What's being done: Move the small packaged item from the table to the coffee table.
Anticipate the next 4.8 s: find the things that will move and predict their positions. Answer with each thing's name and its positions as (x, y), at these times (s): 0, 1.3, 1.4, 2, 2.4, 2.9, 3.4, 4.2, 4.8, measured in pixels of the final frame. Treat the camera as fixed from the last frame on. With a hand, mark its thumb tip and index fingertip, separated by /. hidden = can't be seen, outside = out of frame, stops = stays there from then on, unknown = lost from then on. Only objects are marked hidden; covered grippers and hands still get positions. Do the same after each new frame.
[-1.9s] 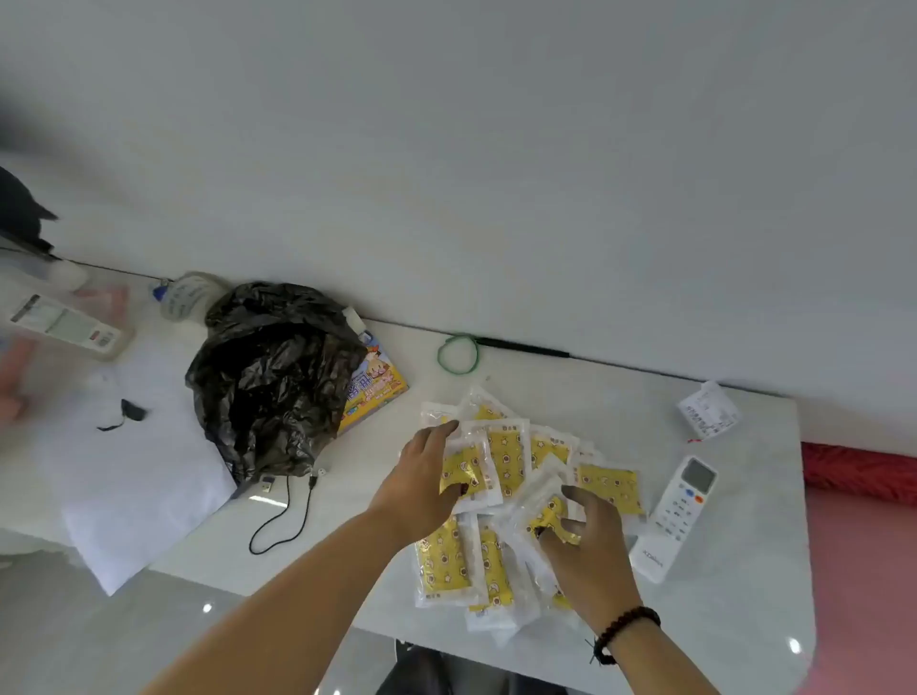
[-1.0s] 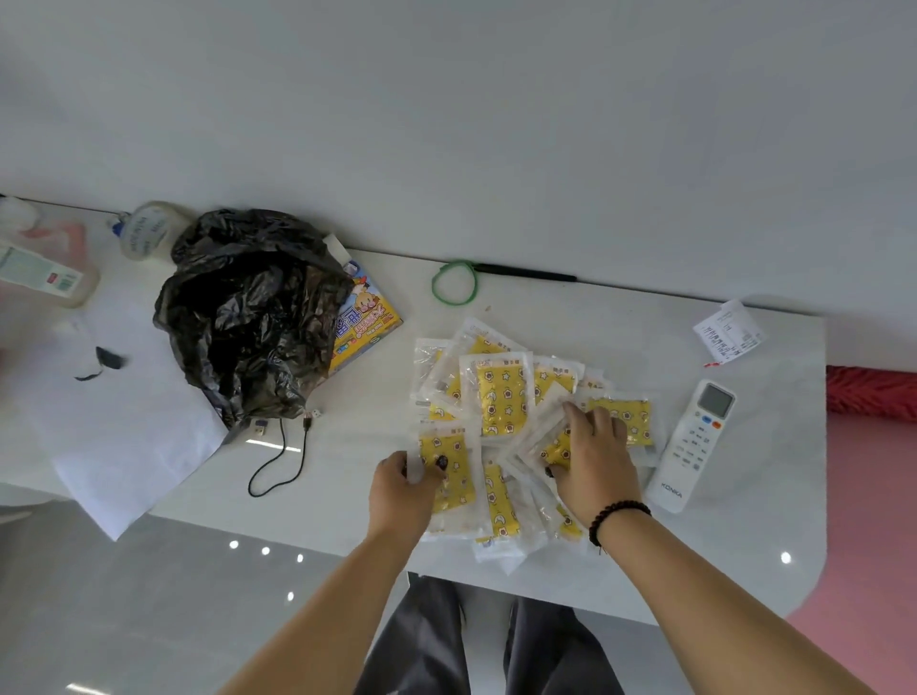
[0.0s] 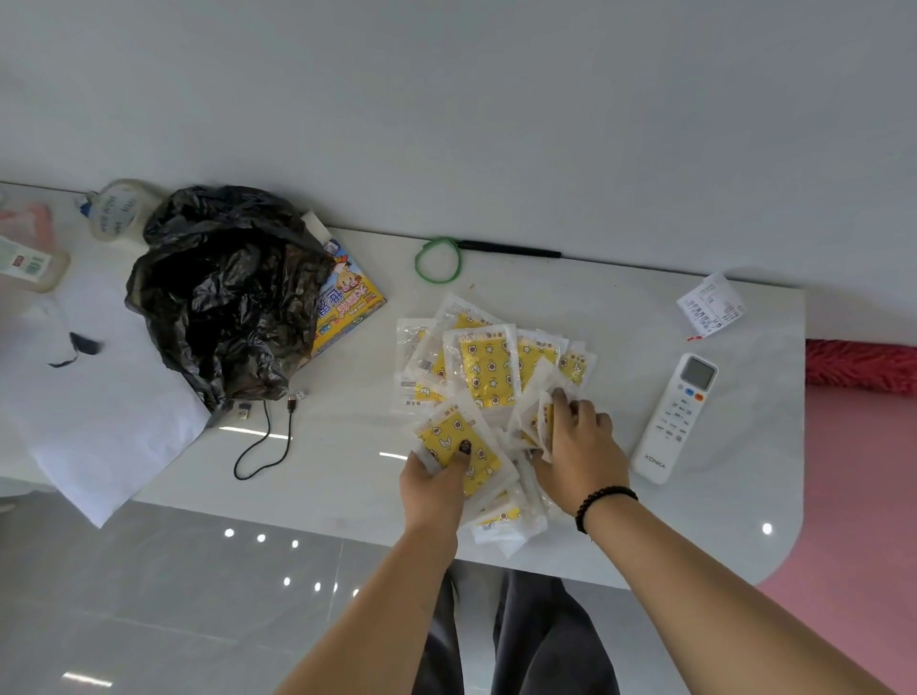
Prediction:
bunch of yellow and white packets: (499, 436) hidden hidden hidden hidden hidden hidden hidden outside

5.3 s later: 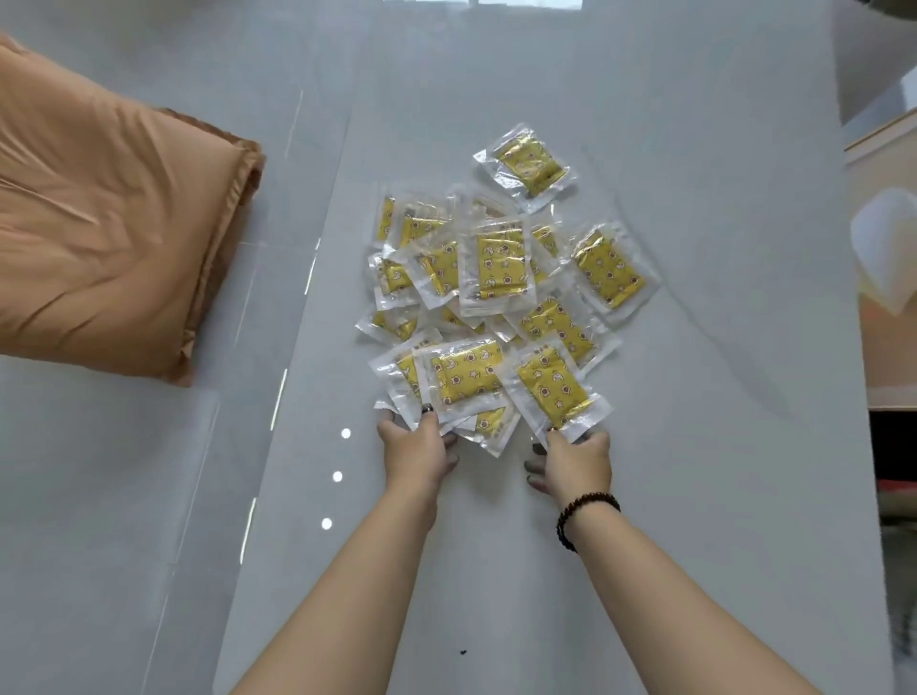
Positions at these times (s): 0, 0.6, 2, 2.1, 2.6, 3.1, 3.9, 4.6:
bunch of yellow and white packets: (490, 384) (392, 635) hidden hidden hidden hidden hidden hidden
left hand: (430, 414)/(404, 403) outside/(284, 670) unknown
right hand: (553, 440)/(563, 435) outside unknown

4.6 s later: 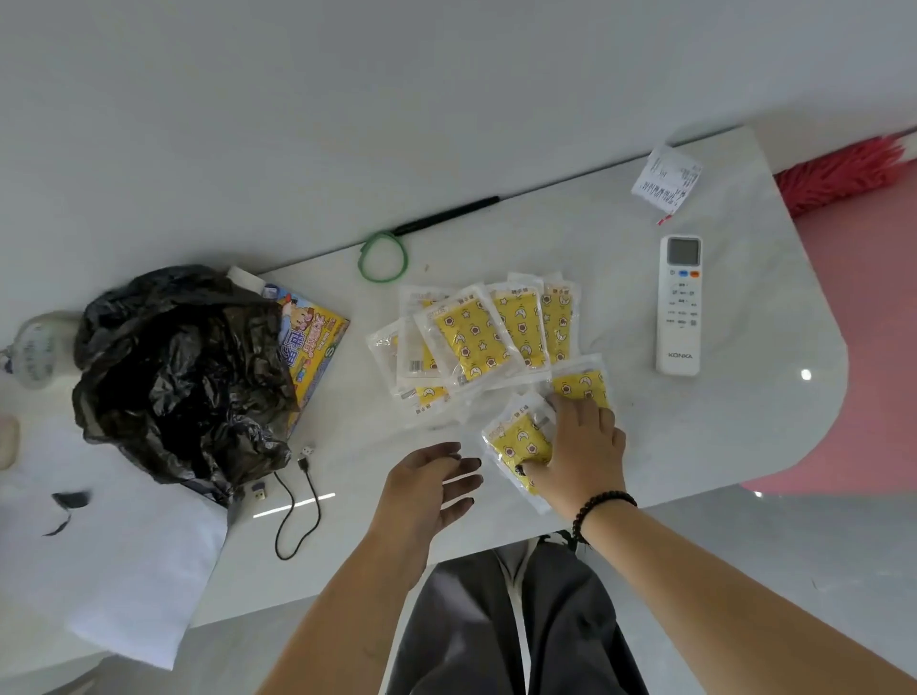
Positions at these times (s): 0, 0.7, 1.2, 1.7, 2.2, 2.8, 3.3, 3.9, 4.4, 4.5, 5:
bunch of yellow and white packets: (533, 437) (535, 444) (565, 419) (565, 419) (549, 426) (469, 439) hidden hidden hidden hidden hidden
left hand: (450, 465)/(462, 450) (440, 444)/(450, 429) (429, 414)/(435, 389) (483, 351)/(403, 320) (445, 388)/(441, 381) (303, 489)/(290, 416) unknown
right hand: (522, 450)/(553, 387) (525, 474)/(542, 430) (566, 427)/(598, 389) (563, 431)/(592, 412) (569, 451)/(599, 437) (557, 484)/(591, 412) unknown

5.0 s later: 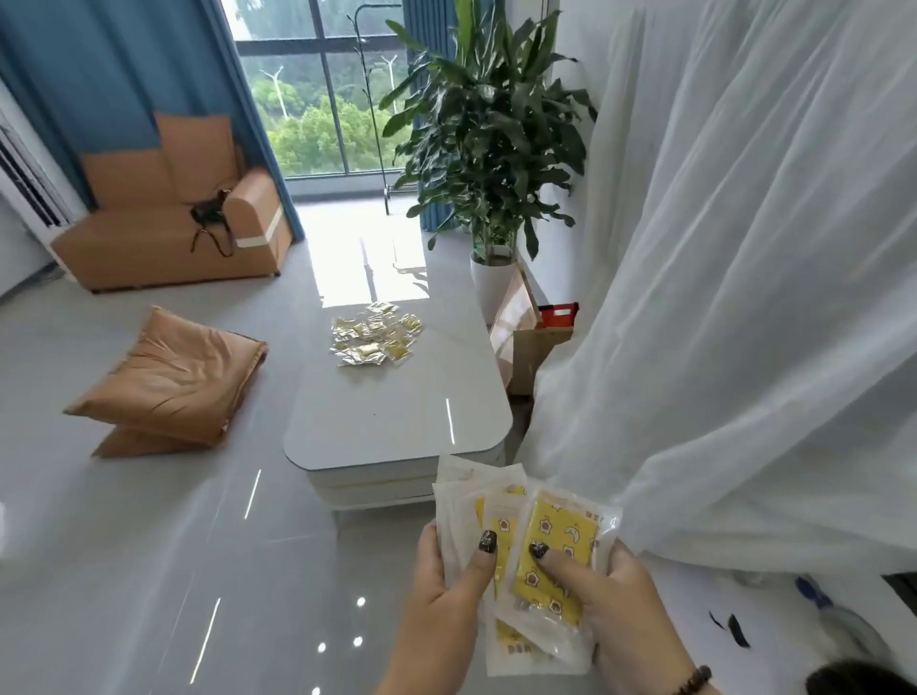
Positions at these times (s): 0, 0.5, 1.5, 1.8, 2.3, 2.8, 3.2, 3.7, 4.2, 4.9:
bunch of yellow and white packets: (523, 559) (408, 389) (345, 315) (375, 335) (390, 343) (390, 339) (385, 338) (385, 338) (385, 338) hidden
left hand: (492, 554)/(483, 522) (377, 365)/(374, 366) (328, 312)/(323, 305) (348, 334)/(343, 329) (358, 342)/(348, 337) (363, 341)/(347, 338) (362, 300)/(361, 295) (343, 261)/(352, 253) (398, 264)/(411, 260) (625, 461)/(657, 464)
right hand: (532, 563)/(545, 536) (418, 377)/(425, 377) (353, 311)/(359, 316) (389, 330)/(395, 336) (410, 341)/(416, 340) (413, 346)/(424, 345) (389, 307)/(389, 303) (374, 258)/(373, 253) (424, 275)/(426, 270) (675, 537)/(685, 520)

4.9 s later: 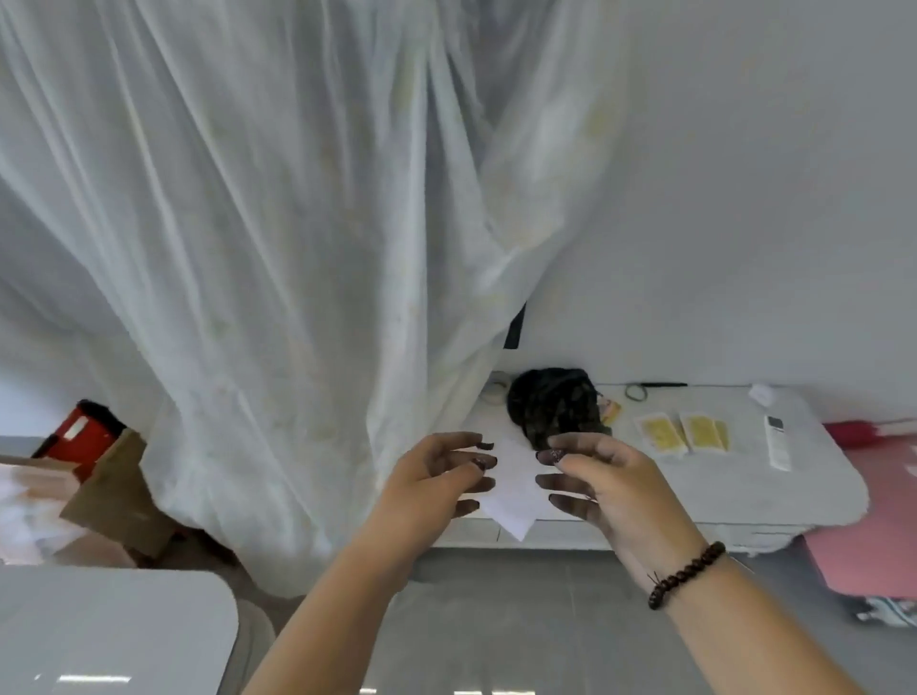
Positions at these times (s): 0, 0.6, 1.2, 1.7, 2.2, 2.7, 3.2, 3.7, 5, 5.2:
bunch of yellow and white packets: (683, 433) (683, 433) (683, 433) (683, 433) (685, 434) (684, 439) (696, 435) (761, 349) outside outside
left hand: (473, 468)/(485, 440) (654, 368)/(666, 358) (739, 350)/(728, 343) (692, 403)/(659, 403) (671, 432)/(630, 429) (676, 428)/(654, 432) (688, 428)/(679, 426) (741, 325)/(722, 332) outside outside
right hand: (556, 462)/(546, 447) (723, 378)/(718, 368) (836, 362)/(830, 356) (768, 402)/(765, 403) (712, 419)/(736, 430) (696, 425)/(715, 432) (713, 429)/(712, 425) (802, 345)/(801, 340) outside outside

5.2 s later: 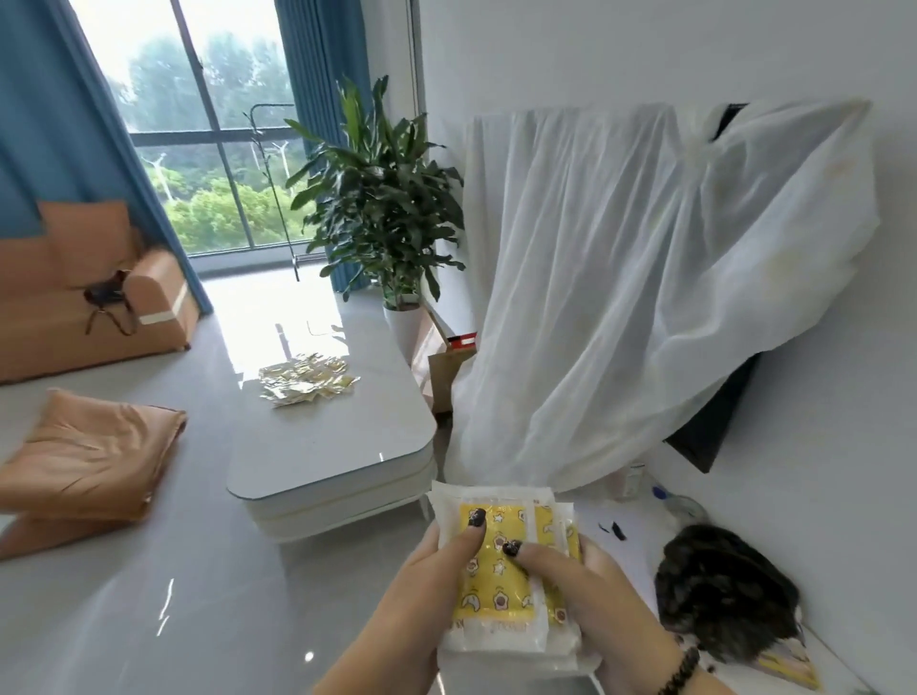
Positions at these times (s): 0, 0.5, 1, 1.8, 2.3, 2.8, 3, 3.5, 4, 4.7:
bunch of yellow and white packets: (507, 570) (235, 492) (187, 391) (95, 326) (121, 290) (154, 283) (185, 287) (239, 315) (276, 348) (278, 348)
left hand: (487, 537)/(497, 518) (209, 475)/(238, 472) (170, 400)/(177, 394) (79, 329)/(90, 336) (117, 303)/(121, 300) (149, 284)/(151, 286) (178, 282)/(181, 287) (226, 308)/(223, 312) (274, 344)/(278, 345) (257, 350)/(263, 352)
right hand: (504, 560)/(510, 538) (239, 485)/(263, 479) (180, 384)/(211, 384) (116, 328)/(126, 329) (137, 295)/(146, 296) (169, 293)/(174, 298) (200, 300)/(207, 304) (260, 327)/(263, 339) (285, 362)/(283, 364) (261, 364)/(264, 363)

